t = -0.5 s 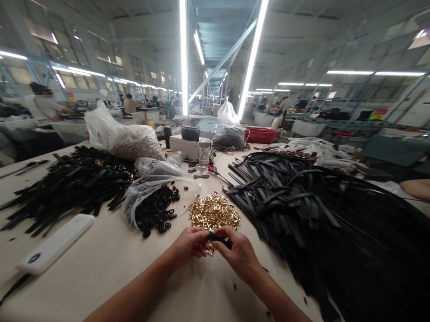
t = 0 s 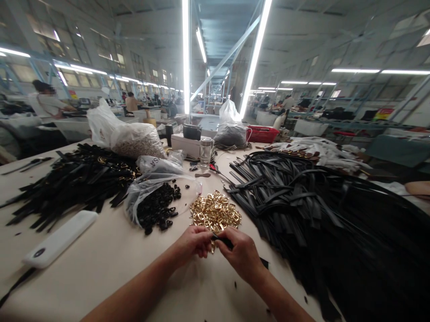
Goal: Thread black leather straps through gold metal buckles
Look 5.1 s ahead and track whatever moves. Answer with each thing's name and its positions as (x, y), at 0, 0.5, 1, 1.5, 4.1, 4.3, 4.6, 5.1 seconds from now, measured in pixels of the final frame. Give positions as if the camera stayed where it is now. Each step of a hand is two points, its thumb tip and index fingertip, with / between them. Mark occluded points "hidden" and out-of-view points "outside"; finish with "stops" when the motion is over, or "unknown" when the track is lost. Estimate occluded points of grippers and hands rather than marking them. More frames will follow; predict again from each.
black leather strap: (226, 241) (234, 234) (232, 234) (233, 235) (213, 238) (228, 236) (232, 231) (234, 232)
small black keeper loop: hidden hidden (171, 208) (186, 205) hidden hidden hidden hidden
left hand: (213, 232)/(211, 242) (169, 200)/(169, 202) (171, 210)/(172, 211) (186, 210)/(185, 212) unknown
right hand: (219, 240)/(219, 241) (229, 231)/(230, 235) (228, 232)/(228, 236) (229, 233)/(227, 235) (209, 240)/(212, 231) (219, 236)/(223, 232) (227, 227)/(227, 230) (227, 229)/(227, 231)

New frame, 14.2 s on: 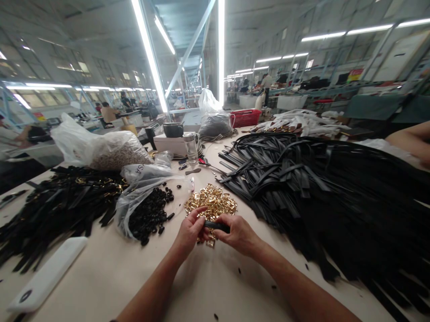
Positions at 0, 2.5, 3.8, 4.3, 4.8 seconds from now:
left hand: (207, 216)/(206, 209) (204, 220)/(202, 216) unknown

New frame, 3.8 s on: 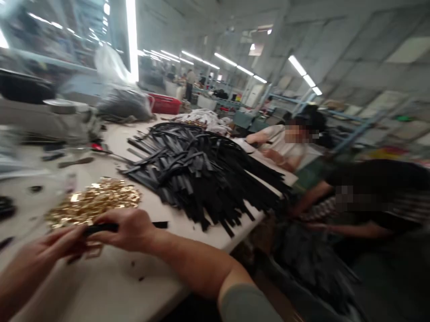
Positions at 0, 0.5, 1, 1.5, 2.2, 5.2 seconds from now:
black leather strap: (109, 227) (114, 223) (119, 219) (129, 211) (131, 210) (124, 213)

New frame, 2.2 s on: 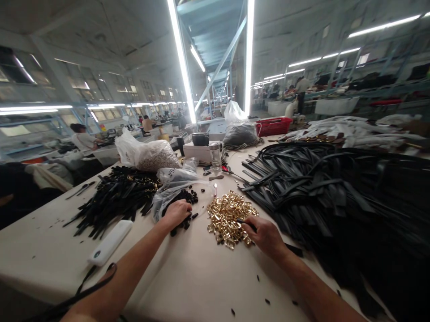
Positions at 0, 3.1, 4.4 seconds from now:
small black keeper loop: hidden (221, 218) (231, 223)
left hand: (188, 213)/(191, 213) (225, 218)/(222, 215) (231, 221)/(229, 219)

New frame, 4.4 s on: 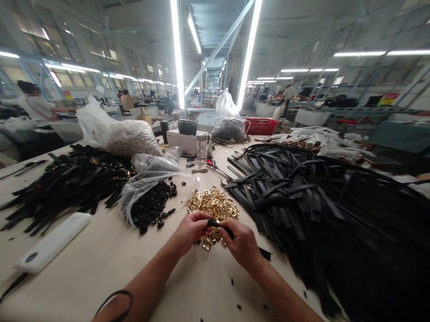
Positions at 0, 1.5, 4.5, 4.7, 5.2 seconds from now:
black leather strap: (228, 231) (225, 233) (220, 235) stops
left hand: (212, 221)/(209, 218) (209, 221)/(206, 219) (214, 231)/(209, 223) (215, 232)/(211, 224) (211, 229)/(208, 223)
right hand: (220, 228)/(220, 232) (216, 234)/(216, 220) (208, 235)/(212, 225) (211, 234)/(217, 232) (213, 235)/(214, 233)

